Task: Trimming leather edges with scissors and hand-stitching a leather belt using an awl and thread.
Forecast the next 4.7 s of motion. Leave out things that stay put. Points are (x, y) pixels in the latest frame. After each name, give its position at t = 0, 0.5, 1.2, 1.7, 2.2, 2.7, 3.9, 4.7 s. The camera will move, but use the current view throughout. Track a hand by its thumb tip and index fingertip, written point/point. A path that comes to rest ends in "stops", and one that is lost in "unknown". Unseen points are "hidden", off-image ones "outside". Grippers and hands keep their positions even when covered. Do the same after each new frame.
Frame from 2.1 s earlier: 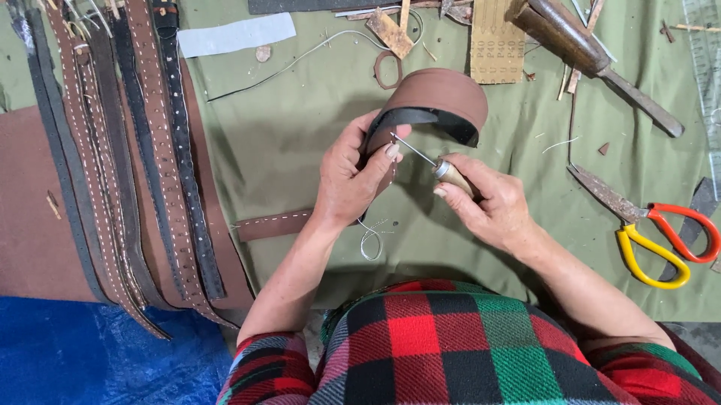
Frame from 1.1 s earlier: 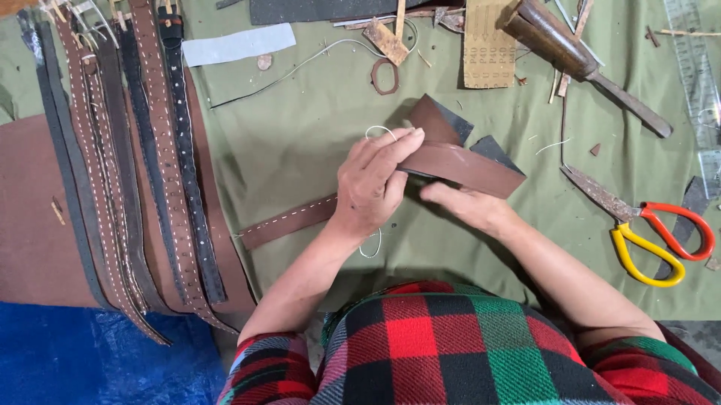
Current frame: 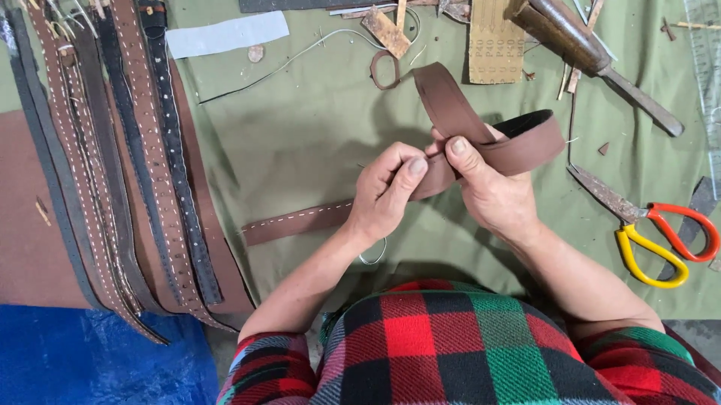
brown leather belt with partial stitching: (437, 177) (444, 178) (487, 190) (483, 193) (468, 147) (465, 169) (431, 157) (404, 172)
white stitching thread: (376, 254) (428, 165) (385, 200) (387, 201) (390, 194) (380, 250) (375, 252) (367, 219)
left hand: (417, 159)/(426, 168) (427, 168)/(429, 172) (464, 181)/(460, 176) (474, 187)/(466, 180) (474, 182)/(461, 183) (456, 168)/(451, 169) (407, 152)/(409, 154) (381, 150)/(385, 142)
right hand: (451, 143)/(437, 140) (452, 145)/(444, 140) (544, 190)/(508, 131) (502, 156)/(485, 130) (487, 144)/(473, 140) (486, 161)/(464, 166) (453, 193)/(433, 207) (451, 193)/(431, 208)

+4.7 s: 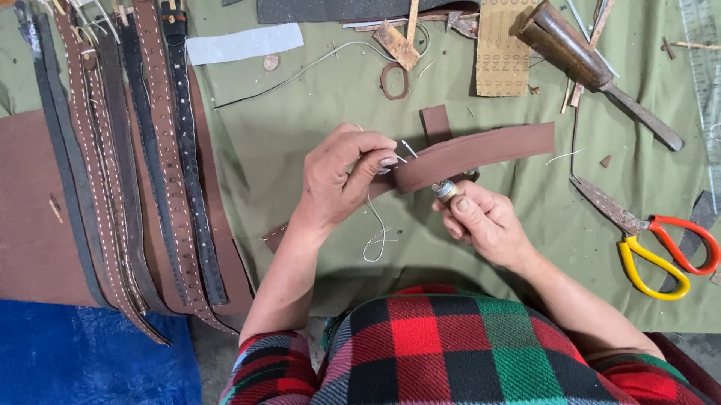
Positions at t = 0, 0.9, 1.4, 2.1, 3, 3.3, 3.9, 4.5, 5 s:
brown leather belt with partial stitching: (412, 175) (408, 186) (414, 176) (405, 190) (410, 175) (411, 178) (412, 176) (410, 174) (415, 166)
wooden-handled awl: (444, 189) (438, 199) (442, 192) (434, 205) (443, 190) (441, 193) (434, 195) (435, 192) (440, 186)
white stitching thread: (376, 219) (378, 219) (377, 229) (374, 223) (369, 201) (370, 207) (390, 157) (394, 156) (401, 146)
left hand: (392, 154)/(395, 146) (386, 148)/(388, 144) (395, 168)/(395, 167) (388, 158)/(387, 160) (378, 162)/(380, 164) (364, 173)/(370, 181) (378, 157)/(384, 149) (388, 159)/(394, 153) (427, 185)/(401, 153)
right hand: (457, 198)/(437, 212) (451, 205)/(434, 222) (453, 200)/(437, 217) (441, 209)/(440, 236) (454, 196)/(436, 212) (452, 198)/(436, 216) (445, 199)/(437, 221) stops

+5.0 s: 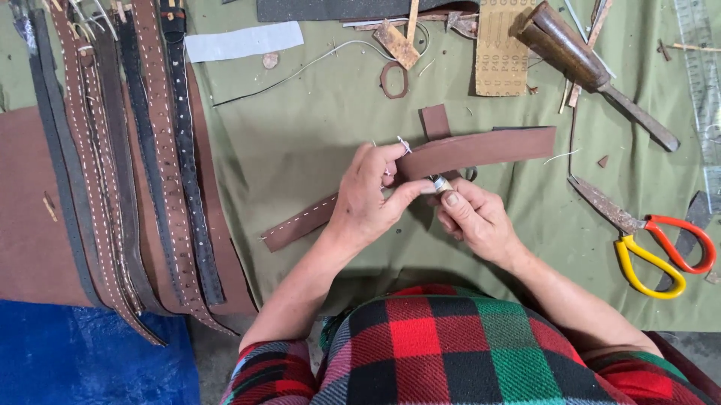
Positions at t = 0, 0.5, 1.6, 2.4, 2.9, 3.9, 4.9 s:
brown leather belt with partial stitching: (417, 164) (420, 164) (404, 151) (392, 138) (406, 105) (413, 100) (399, 159)
wooden-handled awl: (440, 185) (433, 190) (434, 195) (432, 183) (443, 172) (444, 158) (434, 182)
white stitching thread: (402, 144) (398, 146) (374, 230) (351, 247) (337, 256) hidden (370, 205)
left hand: (428, 183)/(402, 151) (399, 169)/(404, 151) (375, 156)/(386, 140) (381, 146)/(361, 152) (396, 144)/(406, 118) (412, 123)/(429, 110) (402, 137)/(423, 125)
right hand: (448, 193)/(440, 217) (443, 193)/(442, 226) (437, 207)/(446, 209) (446, 186)/(438, 214) (447, 190)/(444, 169) (449, 165)/(440, 162) (432, 176)/(423, 179)

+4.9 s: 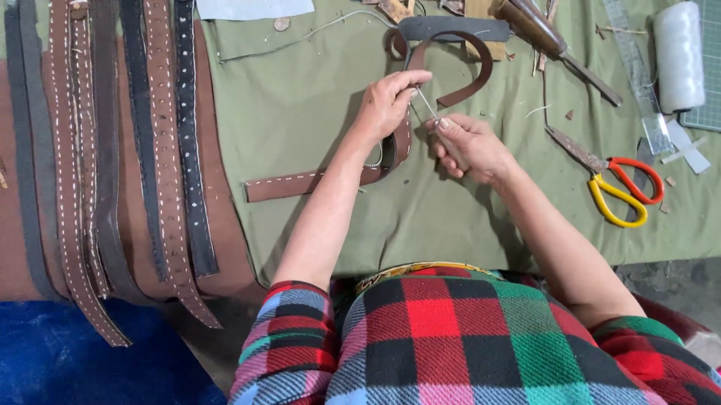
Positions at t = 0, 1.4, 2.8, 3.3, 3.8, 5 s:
brown leather belt with partial stitching: (406, 113) (417, 108) (406, 101) (407, 98) (411, 105) (407, 86)
wooden-handled awl: (440, 128) (455, 138) (453, 136) (460, 78) (468, 69) hidden
white stitching thread: (376, 161) (379, 157) (380, 157) (382, 154) (426, 89) (501, 126)
left hand: (408, 91)/(429, 78) (414, 96)/(434, 81) (407, 92)/(420, 67) (413, 90)/(423, 67) (414, 91)/(428, 67) (409, 83)/(413, 47)
right hand: (440, 120)/(429, 129) (455, 133)/(439, 147) (451, 139)/(447, 144) (429, 91)/(447, 88) (436, 87)/(449, 76) (653, 96)/(663, 83)

